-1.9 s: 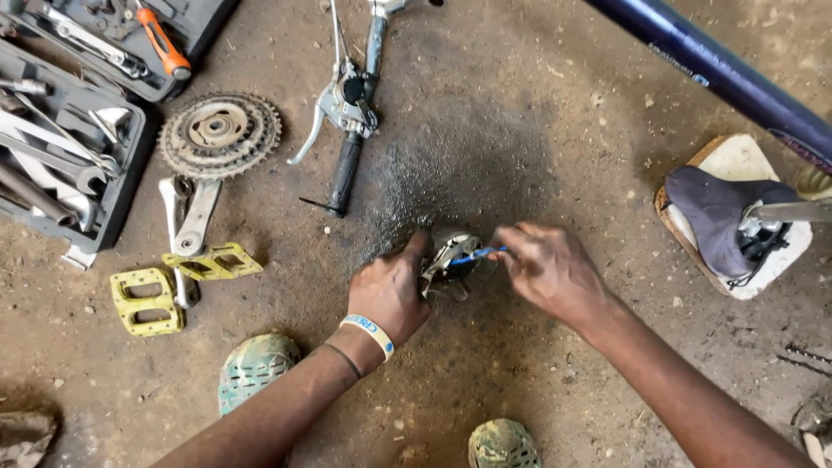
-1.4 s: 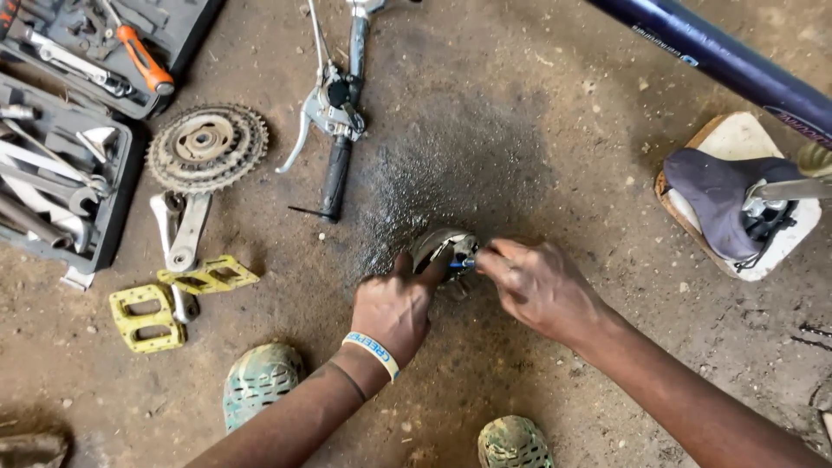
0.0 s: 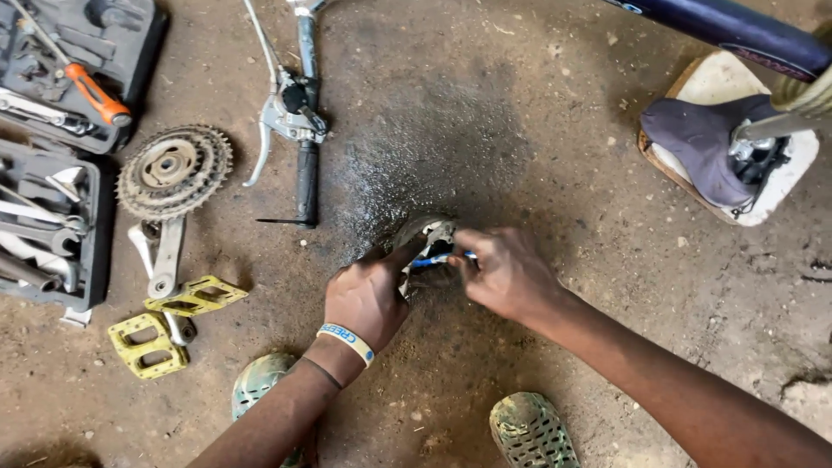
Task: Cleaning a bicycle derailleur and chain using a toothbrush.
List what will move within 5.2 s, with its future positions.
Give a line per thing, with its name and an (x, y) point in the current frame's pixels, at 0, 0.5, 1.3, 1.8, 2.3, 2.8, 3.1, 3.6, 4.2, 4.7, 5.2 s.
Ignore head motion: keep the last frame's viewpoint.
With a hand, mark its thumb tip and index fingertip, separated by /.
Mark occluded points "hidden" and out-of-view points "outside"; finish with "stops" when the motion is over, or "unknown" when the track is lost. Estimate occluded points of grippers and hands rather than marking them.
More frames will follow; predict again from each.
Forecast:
silver bicycle derailleur: (429, 250) (427, 254) (428, 256) (430, 251) (431, 253) (421, 266) (424, 264) (434, 242) (445, 248) (442, 272) (423, 263)
blue toothbrush: (449, 257) (462, 255) (451, 262) (464, 254) (449, 245) (457, 245) (462, 245) (471, 246) (497, 247) (501, 252) (494, 267)
left hand: (386, 294)/(417, 252) (386, 288)/(418, 246) (383, 287)/(419, 242) (384, 292)/(416, 246) (393, 298)/(415, 252) (387, 297)/(411, 252) (386, 296)/(415, 251) (405, 306)/(390, 281) (429, 290)/(435, 288) (407, 306)/(423, 320) (385, 280)/(399, 305)
right hand: (465, 264)/(455, 263) (478, 266)/(479, 269) (464, 269)/(456, 263) (495, 259)/(483, 253) (480, 275)/(457, 245) (452, 249)/(423, 235) (472, 264)/(447, 246) (488, 266)/(486, 254) (511, 265)/(517, 262) (517, 262)/(514, 263) (535, 288)/(524, 276)

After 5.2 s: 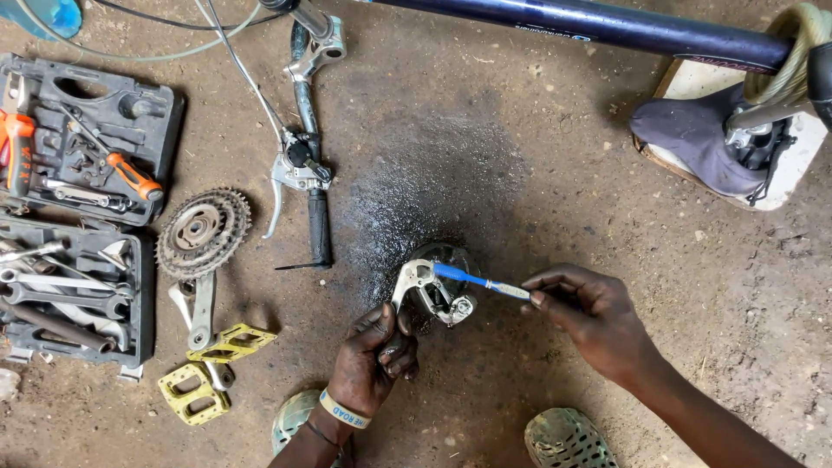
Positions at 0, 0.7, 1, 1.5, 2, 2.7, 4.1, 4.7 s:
silver bicycle derailleur: (426, 289) (434, 292) (428, 289) (426, 263) (424, 279) (430, 286) (422, 304) (438, 289)
blue toothbrush: (494, 285) (515, 291) (496, 289) (463, 307) (533, 265) (508, 285) (561, 302) (569, 297)
left hand: (392, 308)/(407, 331) (401, 314)/(412, 344) (392, 309)/(406, 342) (394, 289)/(407, 318) (392, 296)/(406, 325) (394, 300)/(409, 331) (365, 315)/(386, 363) (395, 310)/(409, 340)
right hand: (537, 302)/(525, 290) (554, 306)/(546, 309) (558, 289)/(529, 305) (492, 339)/(493, 344) (575, 284)/(568, 296) (551, 293)/(539, 295) (603, 308)/(603, 314) (610, 309)/(614, 312)

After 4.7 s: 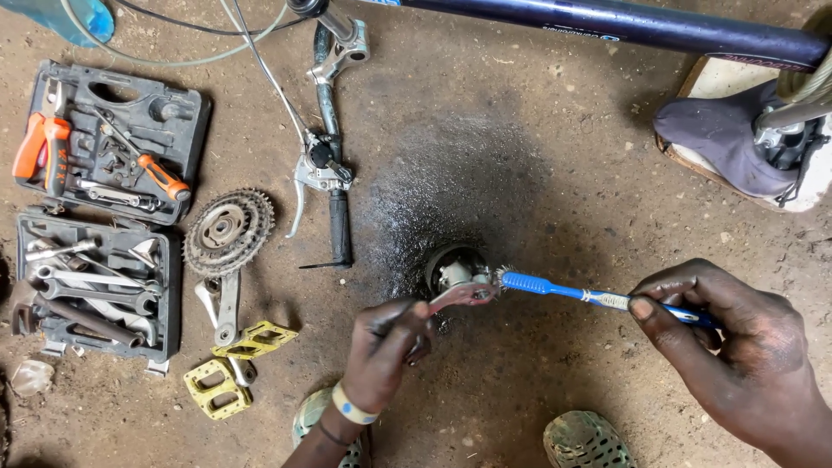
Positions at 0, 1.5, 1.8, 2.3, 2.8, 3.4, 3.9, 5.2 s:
silver bicycle derailleur: (462, 289) (465, 275) (463, 277) (457, 285) (455, 291) (357, 265) (364, 302) (429, 279)
blue toothbrush: (595, 298) (586, 304) (588, 300) (591, 293) (599, 271) (601, 266) (584, 278) (501, 266)
left hand: (420, 310)/(433, 340) (434, 345)/(431, 288) (422, 313)/(429, 294) (397, 324)/(417, 306) (386, 330)/(420, 311) (329, 323)/(329, 304) (329, 353)/(333, 333) (385, 343)/(391, 316)
right hand: (639, 310)/(643, 313) (629, 316)/(632, 319) (630, 314)/(634, 313) (634, 308)/(637, 304) (641, 297)/(641, 292) (645, 288)/(654, 280) (629, 301)/(628, 297) (494, 306)/(489, 290)

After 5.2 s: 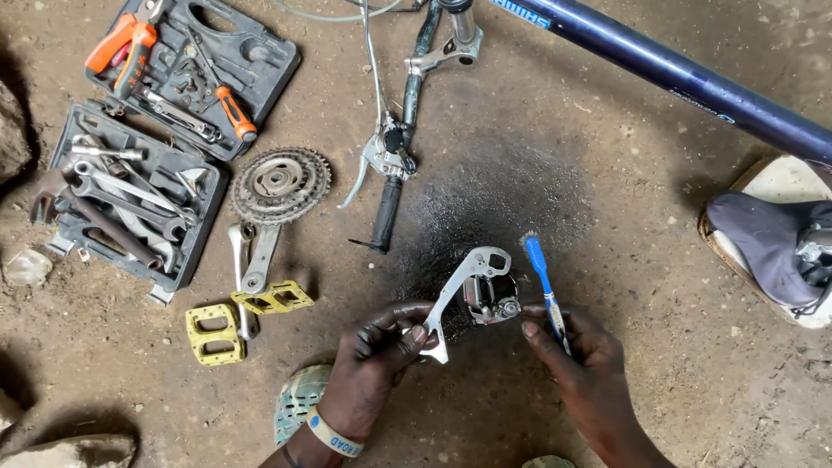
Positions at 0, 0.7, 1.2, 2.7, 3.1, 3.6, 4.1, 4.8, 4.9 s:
silver bicycle derailleur: (478, 286) (511, 303) (604, 360) outside outside outside hidden hidden hidden
blue toothbrush: (547, 294) (602, 296) (698, 297) outside outside outside hidden hidden hidden
left hand: (427, 334)/(435, 310) (469, 358)/(467, 337) (581, 424)/(616, 420) unknown
right hand: (530, 330)/(527, 313) (585, 335)/(561, 323) (690, 381)/(660, 375) outside/(737, 438) outside outside unknown

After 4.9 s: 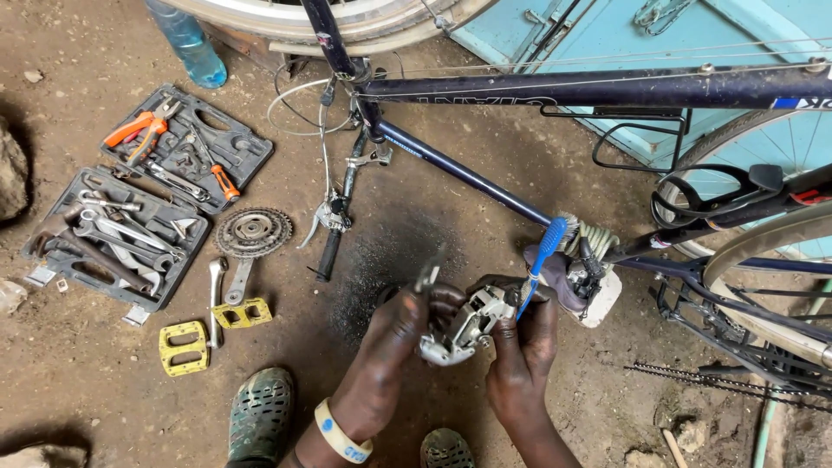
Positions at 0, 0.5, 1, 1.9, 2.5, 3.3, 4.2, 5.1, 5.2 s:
silver bicycle derailleur: (465, 325) (463, 332) (463, 333) (444, 310) (414, 285) (427, 286) (425, 276) (418, 308) (425, 315)
blue toothbrush: (537, 269) (533, 269) (527, 266) (511, 302) (459, 311) (455, 307) (454, 304) (516, 281) (505, 282)
left hand: (411, 298)/(445, 263) (460, 348)/(457, 308) (470, 348)/(459, 314) (437, 313)/(428, 309) (406, 282)/(401, 278) (430, 297)/(406, 281) (437, 302)/(402, 277) (411, 316)/(411, 285) (426, 328)/(419, 296)
right hand: (502, 310)/(508, 286) (486, 310)/(496, 294) (493, 310)/(499, 303) (513, 328)/(496, 312) (473, 326)/(465, 314) (472, 322)/(466, 319) (473, 324)/(466, 315) (525, 300)/(519, 295) (507, 308)/(502, 297)

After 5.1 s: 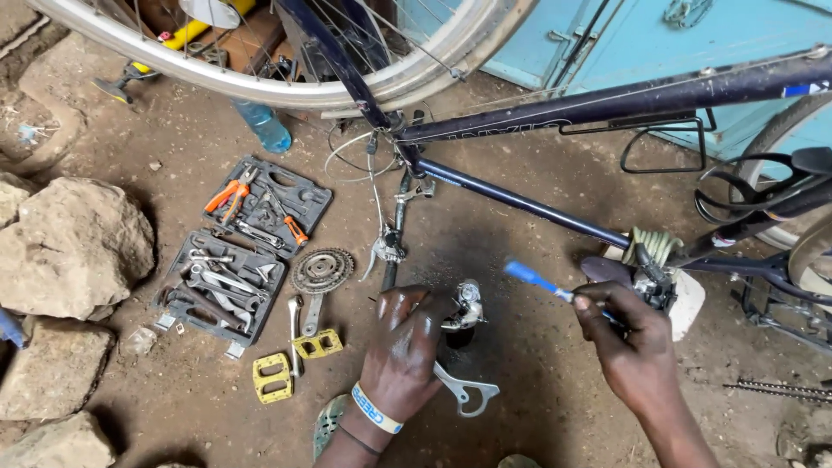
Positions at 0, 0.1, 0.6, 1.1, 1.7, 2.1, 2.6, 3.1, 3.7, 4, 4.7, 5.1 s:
silver bicycle derailleur: (460, 325) (468, 331) (483, 313) (500, 275) (520, 284) (488, 294) (460, 300) (464, 300) (450, 300) (453, 303) (451, 305) (469, 337)
blue toothbrush: (559, 292) (547, 295) (543, 264) (566, 265) (556, 285) (533, 287) (520, 312) (517, 316) (506, 321) (507, 318) (509, 315) (513, 297)
left hand: (456, 332)/(451, 304) (471, 343)/(460, 314) (503, 328)/(453, 264) (480, 306)/(487, 274) (453, 306)/(458, 297) (485, 304)/(488, 276) (479, 335)/(474, 288) (498, 336)/(477, 307) (466, 335)/(452, 298) (474, 341)/(469, 305) (474, 328)/(454, 303) (494, 368)/(485, 336)
right hand: (569, 311)/(564, 307) (552, 320)/(546, 309) (528, 301)/(532, 304) (543, 308)/(553, 302) (533, 318)/(525, 297) (547, 301)/(525, 324) (535, 324)/(534, 310) (529, 318)/(547, 330) (521, 327)/(535, 329) (515, 323)/(534, 331) (502, 319)/(519, 336) (484, 322)/(486, 311)

